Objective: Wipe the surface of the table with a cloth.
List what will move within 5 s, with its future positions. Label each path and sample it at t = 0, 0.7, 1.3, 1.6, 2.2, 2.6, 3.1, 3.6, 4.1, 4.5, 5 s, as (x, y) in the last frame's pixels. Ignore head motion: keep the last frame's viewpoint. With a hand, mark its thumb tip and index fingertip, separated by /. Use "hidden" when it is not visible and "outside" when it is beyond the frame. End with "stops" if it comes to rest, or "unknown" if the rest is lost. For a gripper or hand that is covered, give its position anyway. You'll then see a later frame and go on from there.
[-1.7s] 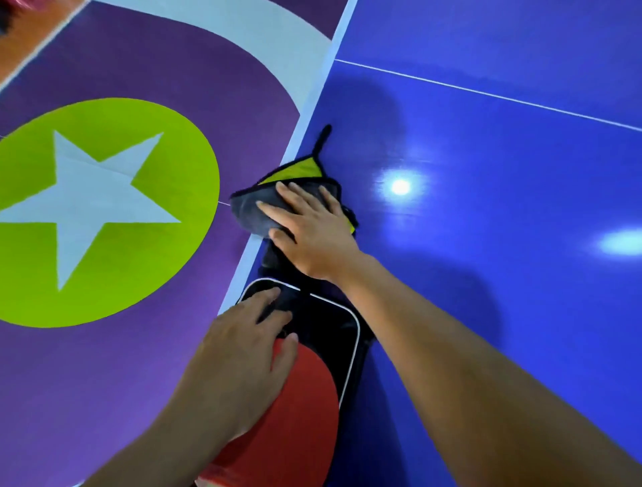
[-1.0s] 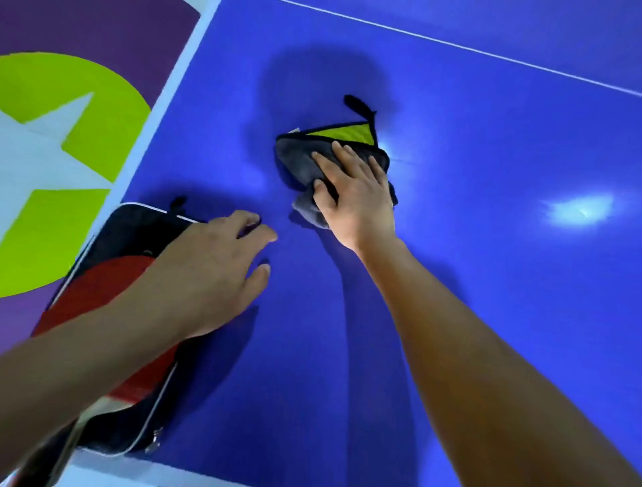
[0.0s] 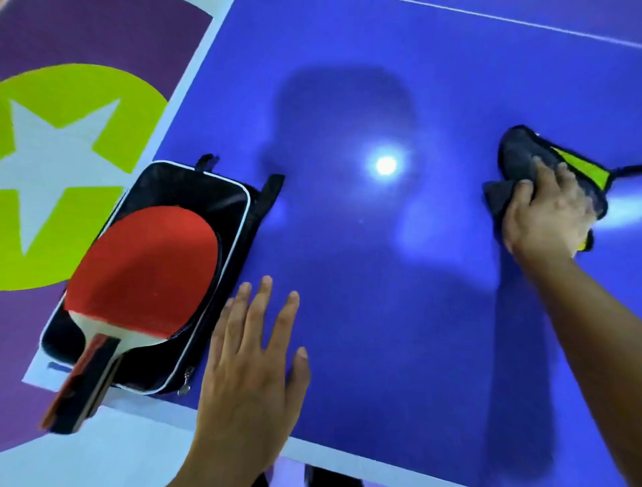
gray and yellow cloth: (547, 181) (310, 203) outside (564, 334) (276, 290) (280, 353) (523, 402) (354, 407) (517, 364) (339, 235) (241, 65)
left hand: (298, 350)/(289, 300) outside/(276, 422) outside/(295, 432) outside/(285, 438) outside/(166, 427) (169, 484)/(174, 426) outside/(257, 446) outside/(252, 444) outside/(295, 426) (184, 322)/(189, 265) (177, 140)/(184, 120)
right hand: (529, 181)/(544, 160) (286, 218)/(299, 185) (627, 351)/outside (546, 340)/(563, 306) (243, 307)/(266, 266) (252, 380)/(271, 332) (484, 400)/(513, 364) (324, 447)/(333, 391) (474, 365)/(504, 330) (309, 253)/(322, 217) (223, 85)/(226, 61)

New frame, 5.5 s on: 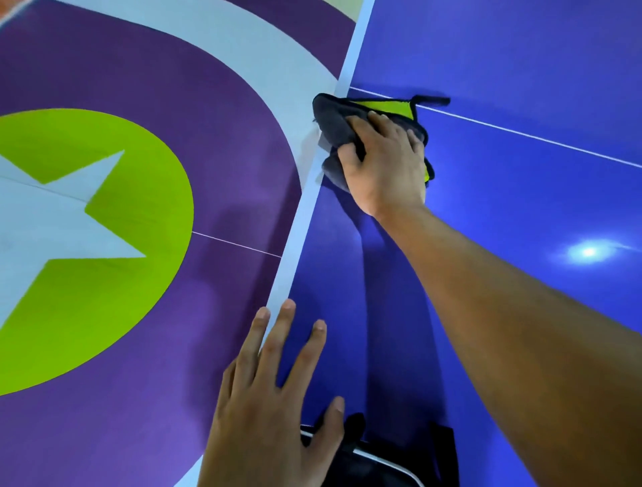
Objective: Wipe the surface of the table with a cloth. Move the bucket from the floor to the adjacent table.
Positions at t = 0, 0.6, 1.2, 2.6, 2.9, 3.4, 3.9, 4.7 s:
gray and yellow cloth: (371, 133) (378, 262) (138, 374) outside outside outside (291, 24) (303, 113)
left hand: (334, 408)/(319, 331) (290, 450)/(282, 371) outside outside outside outside outside/(262, 7) (307, 112)/(306, 119)
right hand: (352, 143)/(353, 122) (355, 325)/(361, 259) (190, 447)/(199, 358) outside outside outside (284, 27)/(297, 25) (301, 116)/(309, 111)

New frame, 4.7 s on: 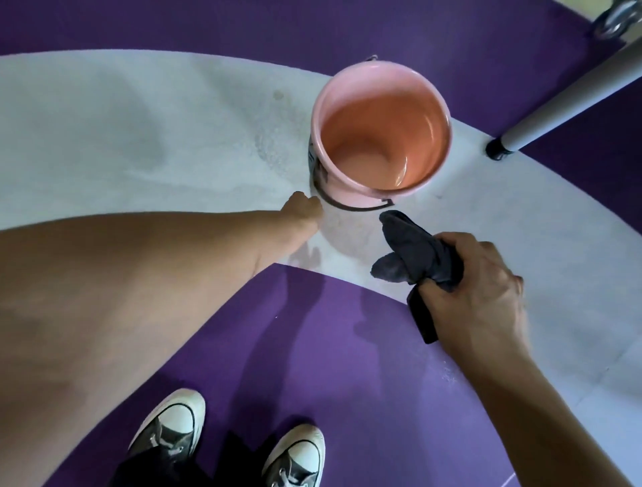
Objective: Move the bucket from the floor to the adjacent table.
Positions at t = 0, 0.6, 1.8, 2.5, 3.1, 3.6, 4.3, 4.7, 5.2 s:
gray and yellow cloth: (419, 261) (446, 288) hidden hidden hidden hidden hidden hidden hidden
left hand: (311, 202)/(309, 208) (356, 128)/(366, 132) unknown
right hand: (433, 280)/(430, 246) (457, 308)/(459, 271) unknown

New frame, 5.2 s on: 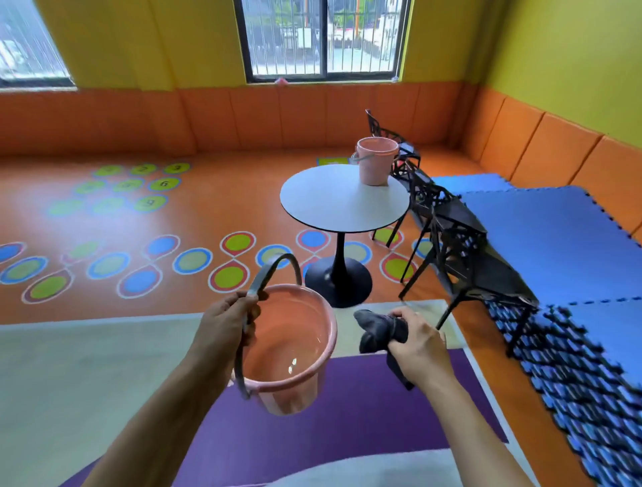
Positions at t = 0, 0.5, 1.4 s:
gray and yellow cloth: (382, 332) (364, 215) (346, 175)
pink bucket with gray handle: (285, 346) (308, 211) (321, 144)
left hand: (252, 298)/(266, 300) (293, 184)/(300, 189) (309, 138)/(313, 139)
right hand: (391, 341)/(389, 319) (371, 218)/(370, 207) (350, 176)/(349, 172)

